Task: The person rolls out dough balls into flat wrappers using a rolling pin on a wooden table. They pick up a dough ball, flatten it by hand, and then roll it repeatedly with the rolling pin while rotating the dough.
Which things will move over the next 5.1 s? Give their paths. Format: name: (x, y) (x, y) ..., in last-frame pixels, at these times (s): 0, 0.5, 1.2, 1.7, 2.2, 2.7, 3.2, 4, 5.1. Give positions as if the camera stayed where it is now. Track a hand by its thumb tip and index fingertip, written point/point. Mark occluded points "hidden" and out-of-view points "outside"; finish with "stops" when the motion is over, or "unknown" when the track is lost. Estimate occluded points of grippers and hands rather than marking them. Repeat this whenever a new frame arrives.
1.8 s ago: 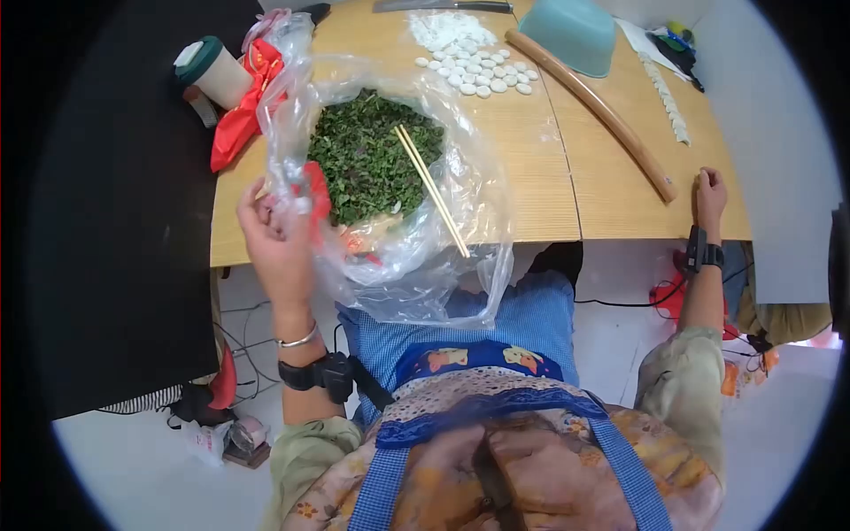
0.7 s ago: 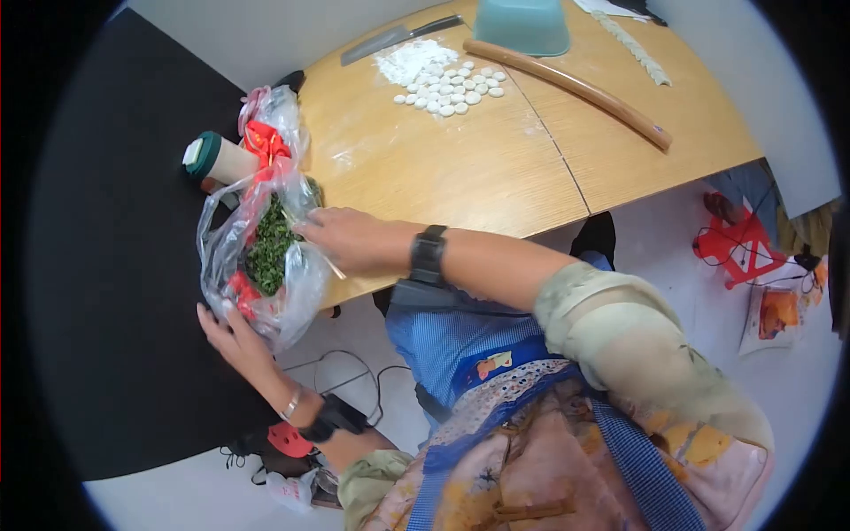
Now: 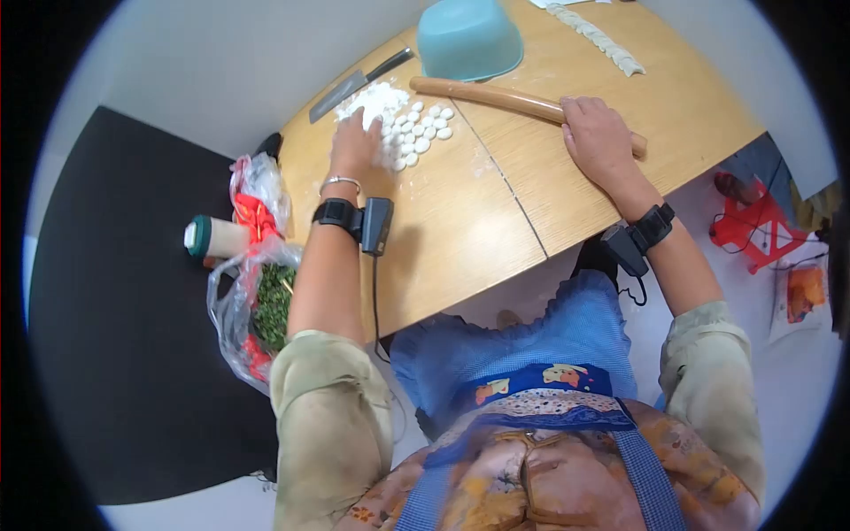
wooden rolling pin: (531, 105) (534, 106) (525, 91) (507, 94) (531, 203) (518, 215) (504, 211) (487, 220) (491, 233)
small white dough piece: hidden hidden hidden hidden (433, 223) (440, 243) (439, 245) (439, 248) (436, 256)
left hand: (378, 117)/(361, 106) (417, 138)/(391, 120) (441, 120)/(441, 108) (451, 194)/(442, 190) (382, 213)/(380, 199) (443, 235)/(431, 232) (438, 239)/(435, 238) (434, 247)/(429, 241) (432, 248)/(427, 245)
right hand: (564, 123)/(565, 107) (566, 118)/(566, 108) (564, 114)/(564, 93) (555, 121)/(560, 98) (591, 192)/(580, 163) (475, 273)/(478, 236) (455, 224)/(471, 216) (448, 227)/(462, 216) (459, 250)/(467, 237)

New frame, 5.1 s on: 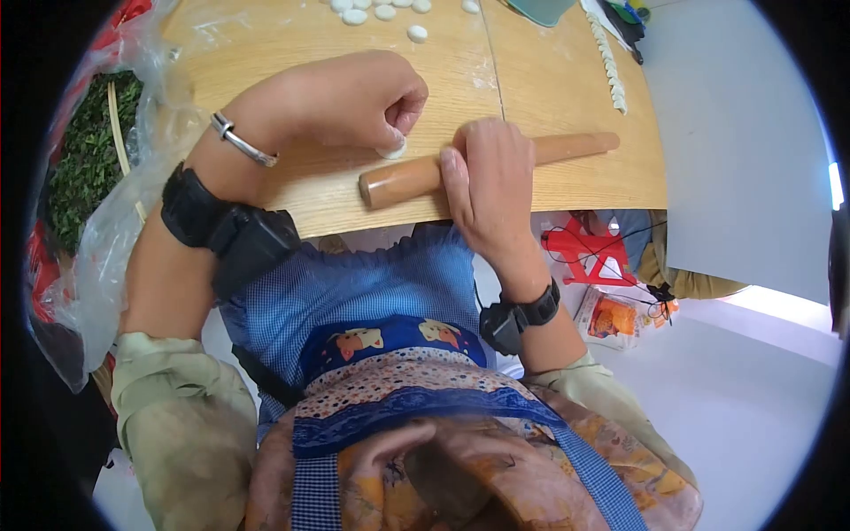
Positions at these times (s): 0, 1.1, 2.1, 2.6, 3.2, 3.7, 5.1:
wooden rolling pin: (499, 161) (505, 165) (506, 164) (522, 162) (519, 172) (506, 167) (514, 171)
small white dough piece: (392, 149) (394, 141) (397, 144) (396, 137) (373, 141) hidden (381, 140)
left hand: (394, 134)/(389, 128) (396, 121)/(390, 117) (385, 128)/(379, 125) (393, 131)/(389, 125) (376, 127)/(376, 123) (376, 128)/(371, 123) (379, 137)/(376, 125)
right hand: (438, 157)/(460, 147) (439, 162)/(462, 154) (441, 155)/(460, 150) (431, 130)/(449, 128) (411, 150)/(435, 141) (411, 132)/(433, 130) (403, 180)/(437, 163)

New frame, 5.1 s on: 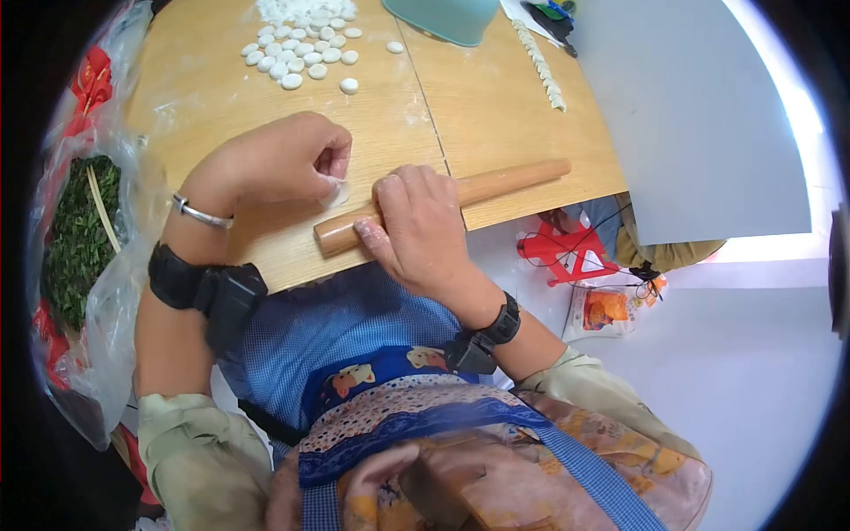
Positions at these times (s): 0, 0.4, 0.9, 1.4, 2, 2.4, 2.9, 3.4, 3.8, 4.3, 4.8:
wooden rolling pin: (452, 195) (437, 178) (444, 205) (475, 178) (476, 184) (467, 184) (455, 183) (478, 188) (468, 165) (454, 158) (454, 163)
small white dough piece: (331, 192) (347, 169) (334, 199) hidden hidden hidden hidden hidden hidden hidden hidden
left hand: (329, 190)/(325, 180) (337, 162)/(319, 176) (331, 186)/(324, 181) (328, 186)/(327, 184) (327, 185)/(325, 182) (332, 184)/(326, 181) (336, 176)/(323, 183) (328, 189)/(327, 186) (323, 195)/(323, 182) (315, 193)/(314, 180) (326, 187)/(322, 179)
right hand: (356, 225)/(382, 203) (348, 162)/(367, 160) (372, 210)/(386, 204) (361, 159)/(372, 154) (349, 176)/(368, 168) (347, 198)/(369, 184) (348, 181)/(366, 170) (349, 202)/(371, 186) (350, 225)/(365, 187) (367, 220)/(371, 197) (349, 234)/(359, 196)

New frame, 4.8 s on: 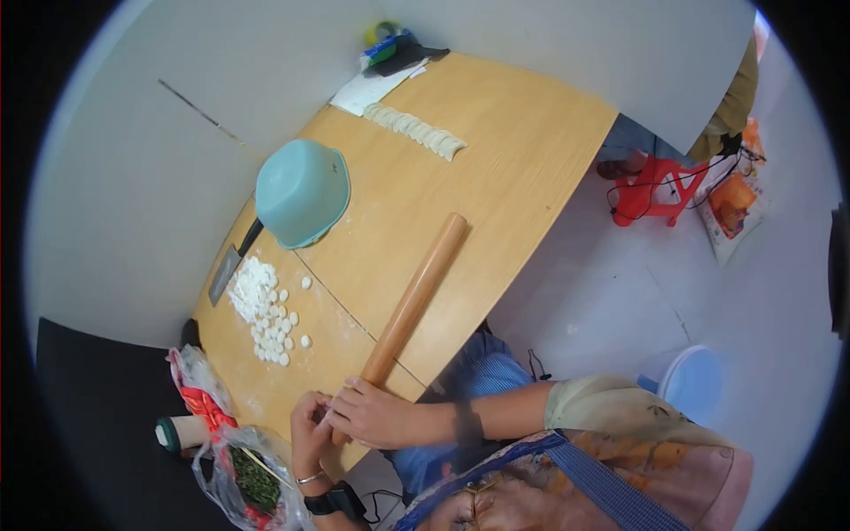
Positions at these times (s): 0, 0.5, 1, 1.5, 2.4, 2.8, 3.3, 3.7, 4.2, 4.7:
wooden rolling pin: (402, 323) (394, 347) (366, 381) (364, 374) (367, 391) (358, 375) (367, 399) (361, 376) (368, 402) (364, 367)
small white dough piece: hidden hidden (341, 406) (331, 404) (334, 409) (320, 404) (331, 407) (324, 400) (331, 407) (325, 397)
left hand: (335, 410)/(330, 408) (337, 407)/(333, 404) (336, 403)/(334, 401) (323, 402)/(326, 400) (326, 407)/(324, 405) (316, 400)/(322, 411) (323, 407)/(324, 401) (317, 397)/(323, 400) (325, 406)/(323, 407) (318, 393)/(321, 399)
right hand: (353, 434)/(340, 416) (358, 439)/(338, 424) (358, 440)/(343, 419) (334, 404)/(335, 394) (351, 428)/(346, 411) (328, 390)/(330, 382) (354, 420)/(348, 408) (328, 385)/(329, 381) (355, 417)/(352, 412) (326, 376)/(327, 370)

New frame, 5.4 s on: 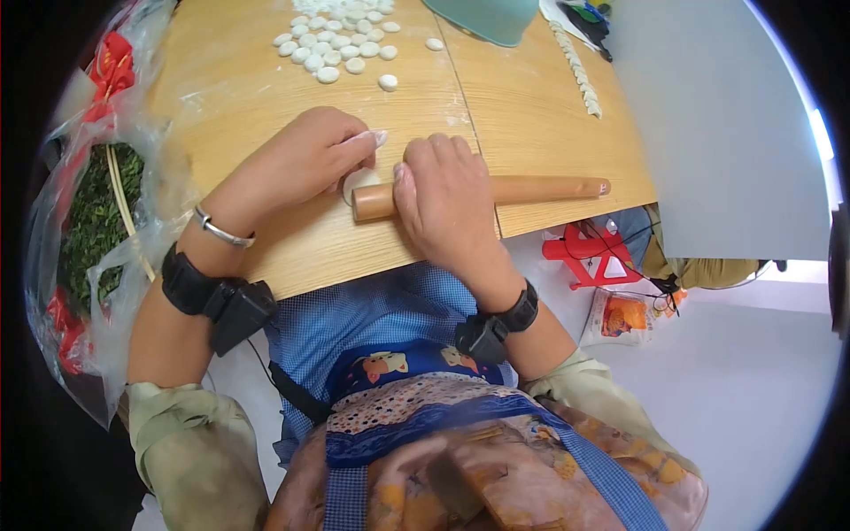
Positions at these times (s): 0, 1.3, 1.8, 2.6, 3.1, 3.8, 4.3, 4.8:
wooden rolling pin: (489, 190) (475, 187) (474, 175) (476, 182) (481, 201) (474, 172) (479, 198) (472, 173)
small white dough piece: (360, 186) (360, 197) (361, 183) (368, 180) (370, 194) (375, 173) (374, 194) (370, 179)
left hand: (377, 139)/(355, 169) (360, 177)/(355, 174) (370, 158)/(351, 163) (369, 167)/(356, 175) (370, 177)/(359, 171) (370, 161)/(356, 166) (371, 179)/(359, 183) (373, 164)/(355, 163)
right hand: (397, 177)/(411, 168) (376, 194)/(406, 142) (386, 156)/(404, 110) (393, 174)/(419, 119) (401, 236)/(431, 163) (386, 170)/(414, 113) (406, 239)/(427, 169) (390, 184)/(416, 125)

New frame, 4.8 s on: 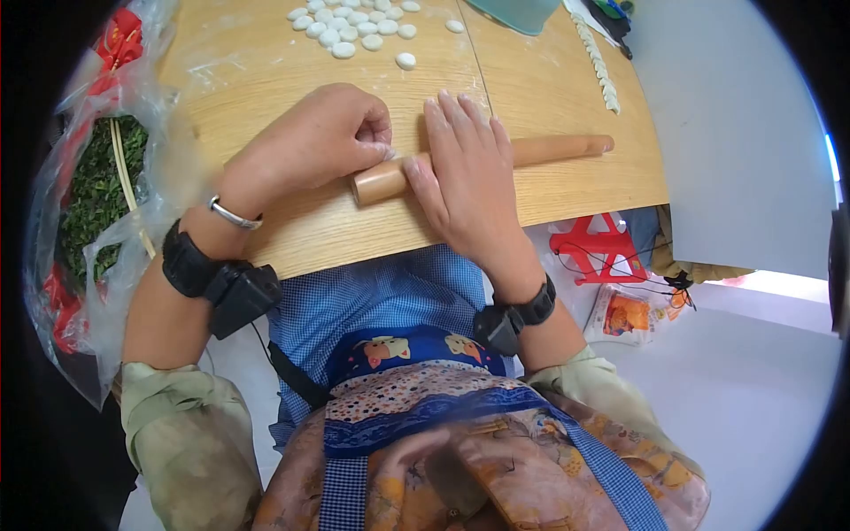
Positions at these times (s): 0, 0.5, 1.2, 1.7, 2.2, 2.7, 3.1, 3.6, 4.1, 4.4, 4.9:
wooden rolling pin: (491, 157) (497, 176) (496, 183) (485, 140) (497, 187) (482, 140) (496, 183) (487, 151) (496, 184) (488, 164) (485, 159)
small white dough piece: (384, 158) (382, 169) (386, 161) (385, 141) (381, 168) (381, 144) (382, 163) (380, 158) (379, 168) (372, 173) (371, 173)
right hand: (405, 163)/(435, 105) (418, 202)/(448, 134) (428, 225)/(454, 161) (397, 135)/(427, 85) (430, 233)/(456, 165) (394, 136)/(420, 90) (426, 230)/(452, 164) (404, 164)/(428, 114) (431, 230)/(457, 166) (412, 191)/(438, 138) (406, 183)/(433, 124)

